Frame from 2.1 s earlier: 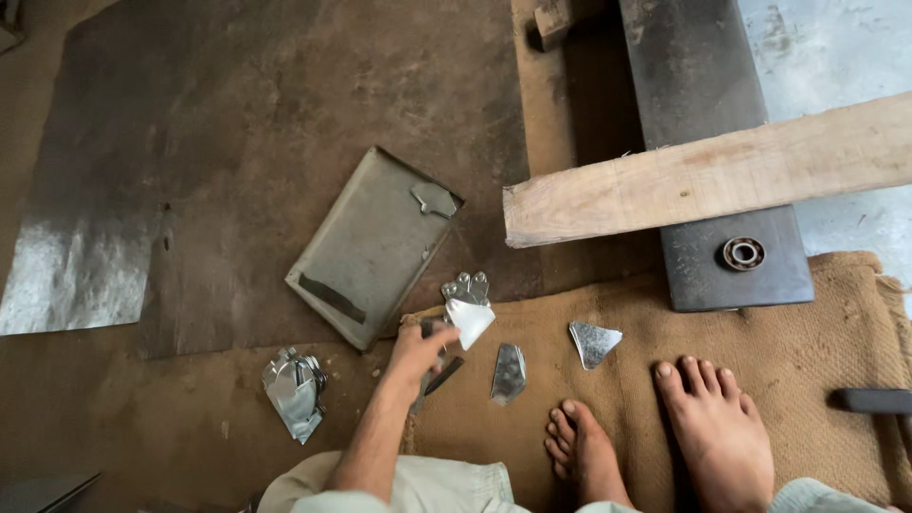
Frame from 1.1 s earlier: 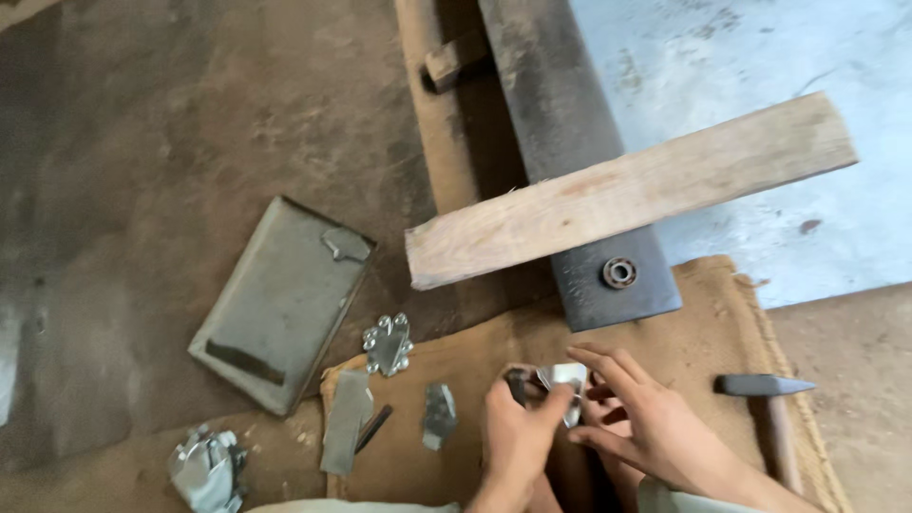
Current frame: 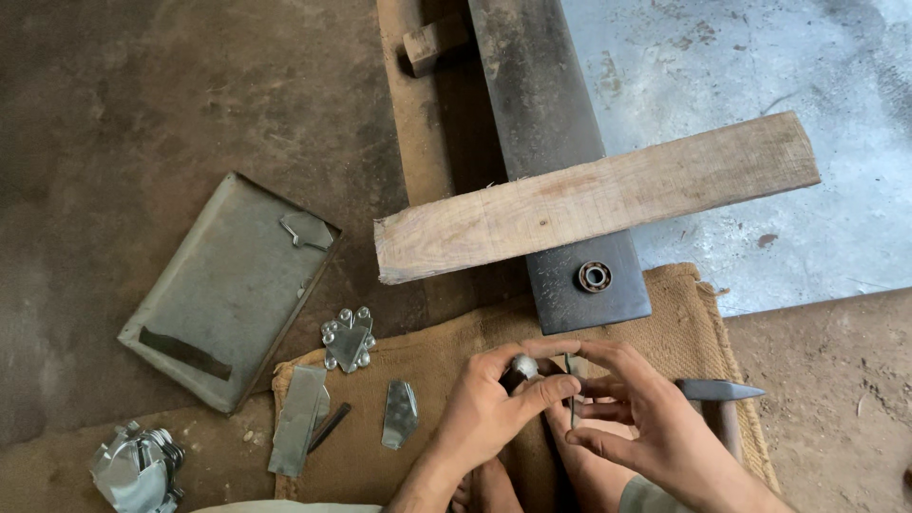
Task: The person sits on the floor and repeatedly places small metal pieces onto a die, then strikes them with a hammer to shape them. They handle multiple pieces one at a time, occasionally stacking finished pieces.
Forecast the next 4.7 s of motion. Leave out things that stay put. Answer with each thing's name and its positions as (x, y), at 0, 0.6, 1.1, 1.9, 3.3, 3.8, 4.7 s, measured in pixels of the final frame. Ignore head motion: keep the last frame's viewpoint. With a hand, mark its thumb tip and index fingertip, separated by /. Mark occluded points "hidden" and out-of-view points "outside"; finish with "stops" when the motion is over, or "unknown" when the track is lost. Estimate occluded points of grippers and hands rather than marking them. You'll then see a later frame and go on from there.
wooden-handled hammer: (722, 402) (722, 402) (722, 402) (722, 402) (739, 415) (693, 262) (703, 285)
dark steel punch: (519, 372) (510, 326) (525, 246) (527, 250) (610, 248) (598, 263) (582, 235)
triangular metal piece: (571, 389) (588, 325) (592, 235) (588, 249) (601, 275) (598, 272) (593, 268)
left hand: (576, 387)/(574, 348) (564, 320)/(551, 317) (567, 238)/(554, 236) (564, 249)/(546, 255) (619, 269)/(625, 243) (614, 270)/(614, 249) (601, 257)/(599, 238)
right hand: (577, 439)/(575, 343) (614, 349)/(630, 303) (613, 251)/(627, 226) (602, 259)/(627, 236) (734, 453)/(750, 443) (738, 376)/(730, 335) (747, 377)/(756, 395)

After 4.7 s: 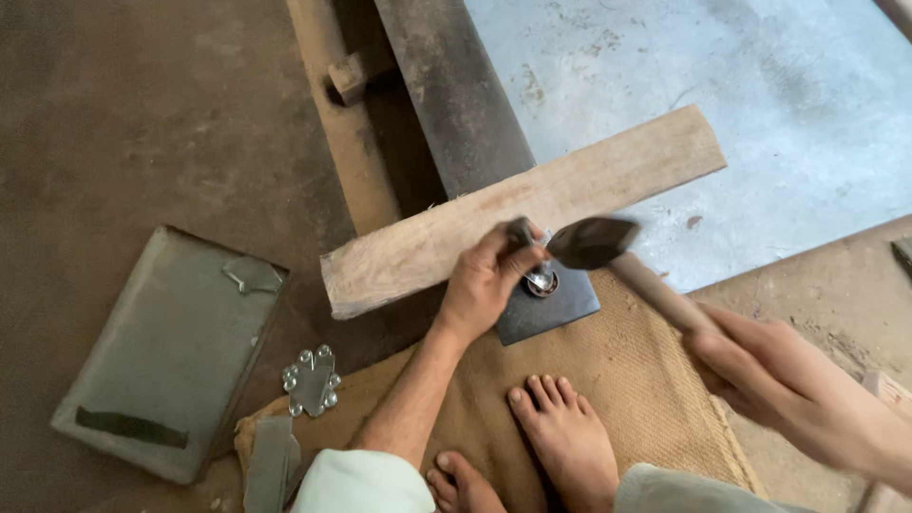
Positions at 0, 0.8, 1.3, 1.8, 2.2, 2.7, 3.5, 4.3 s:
wooden-handled hammer: (634, 276) (642, 337) (765, 261) (568, 305) (668, 321) (672, 373) stops
dark steel punch: (524, 242) (519, 231) (532, 243) (515, 236) (529, 249) (463, 276) (279, 392) (357, 505)
triangular metal piece: (539, 272) (535, 273) (541, 276) (534, 268) (544, 266) (499, 256) (307, 376) (312, 385)
left hand: (544, 261)/(541, 243) (527, 233)/(528, 223) (546, 255)/(545, 238) (527, 242)/(527, 227) (543, 260)/(537, 246) (478, 270)/(465, 262) (307, 379)/(292, 389) (264, 259)/(220, 252)
right hand: (691, 352)/(702, 367) (651, 374)/(648, 383) (715, 360)/(708, 387) (644, 381)/(651, 385) (703, 408)/(708, 420) (540, 429)/(524, 391) (529, 411)/(513, 372) (534, 416)/(520, 379)

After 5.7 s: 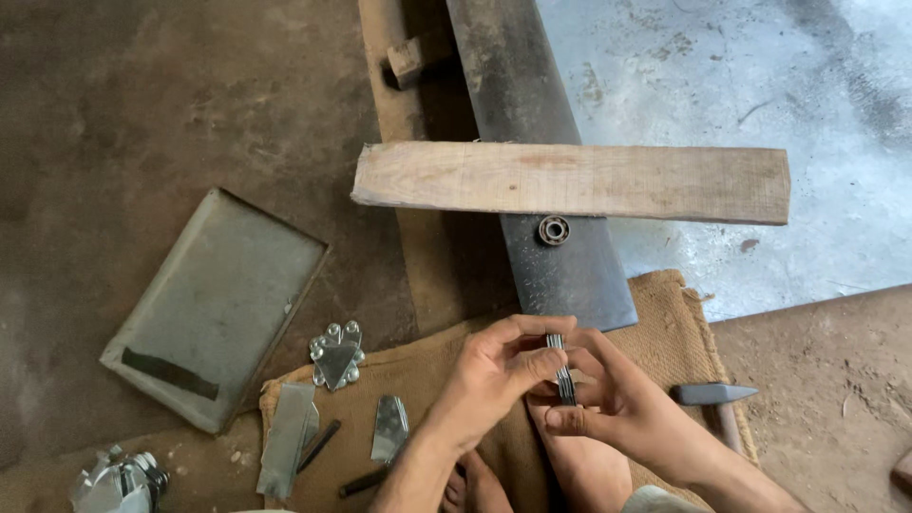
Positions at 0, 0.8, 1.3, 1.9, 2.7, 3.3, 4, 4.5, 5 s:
wooden-handled hammer: (724, 410) (724, 410) (763, 379) (588, 284) (691, 350) (650, 348) (728, 419) (699, 426) (699, 426)
stack of fan-shaped metal blanks: (560, 368) (554, 317) (554, 288) (551, 292) (553, 293) (553, 294) (619, 325) (698, 384) (690, 398)
left hand: (559, 356)/(562, 324) (525, 313)/(523, 323) (519, 297)/(520, 307) (523, 298)/(522, 311) (527, 302)/(524, 316) (528, 303)/(524, 315) (589, 368)/(582, 361) (567, 254)/(537, 224) (568, 245)/(528, 221)
right hand: (566, 414)/(552, 341) (572, 411)/(575, 343) (708, 454)/(717, 402) (684, 401)/(671, 338) (747, 445)/(753, 426) (728, 456)/(724, 399) (781, 481)/(788, 466) (730, 396)/(730, 376) (715, 401)/(720, 376)

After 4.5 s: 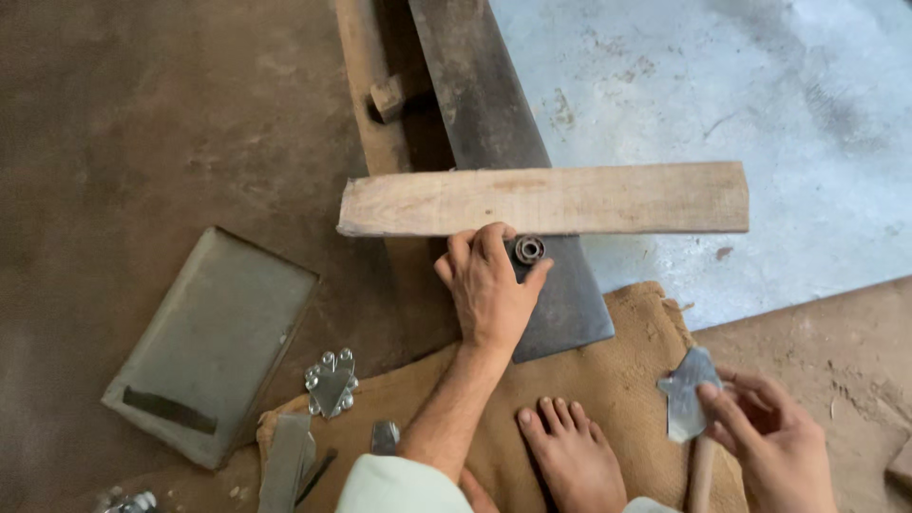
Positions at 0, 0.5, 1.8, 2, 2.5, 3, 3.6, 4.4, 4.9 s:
dark steel punch: (363, 509) (363, 509) (363, 509) (363, 509) (363, 509) (363, 509) (363, 509) (377, 500) (509, 355)
ball bearing die: (529, 249) (524, 250) (556, 318) stops
stack of fan-shaped metal blanks: (688, 392) (680, 406) (530, 450) (530, 451) (537, 442) (541, 426) (524, 425) (551, 413) (653, 372)
stack of fan-shaped metal blanks: hidden hidden hidden hidden (500, 445) (506, 436) (445, 403) stops
left hand: (546, 271)/(514, 245) (546, 263)/(505, 243) (520, 435)/(522, 399) (519, 433)/(523, 397) (516, 426)/(516, 395) (507, 414)/(497, 394) (510, 418)/(511, 383) (372, 509)/(368, 486) (531, 366)/(511, 330)
right hand: (720, 402)/(719, 382) (704, 408)/(708, 383) (548, 479)/(526, 412) (551, 476)/(529, 409) (548, 468)/(531, 416) (545, 454)/(535, 409) (534, 461)/(520, 410) (555, 443)/(552, 388) (643, 402)/(647, 346)

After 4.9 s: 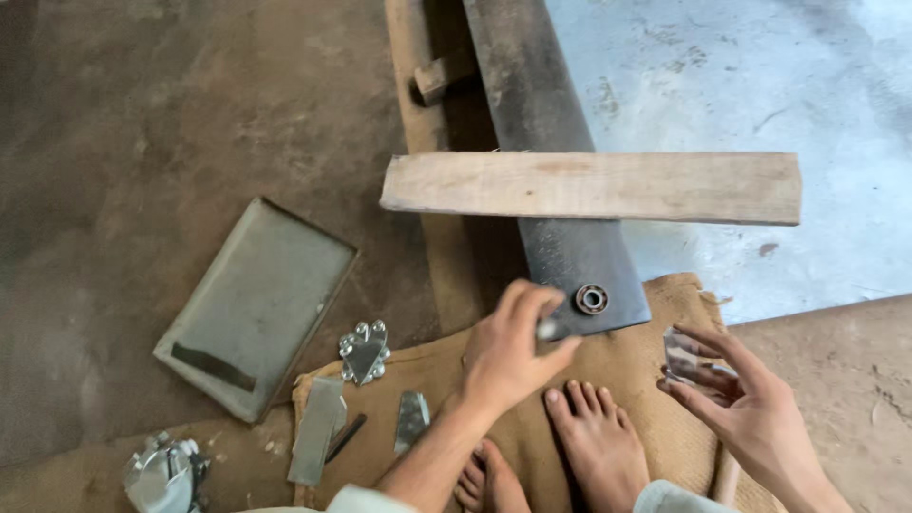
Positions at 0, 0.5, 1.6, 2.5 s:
dark steel punch: (546, 328) (557, 297) (538, 290) (574, 257)
stack of fan-shaped metal blanks: (687, 359) (614, 315) (588, 290) (599, 299)
left hand: (563, 345)/(546, 308) (596, 311)/(572, 272) (578, 307)/(566, 272) (586, 278)/(589, 254)
right hand: (675, 387)/(681, 334) (628, 342)/(611, 279) (621, 312)/(614, 281) (618, 319)/(611, 294)

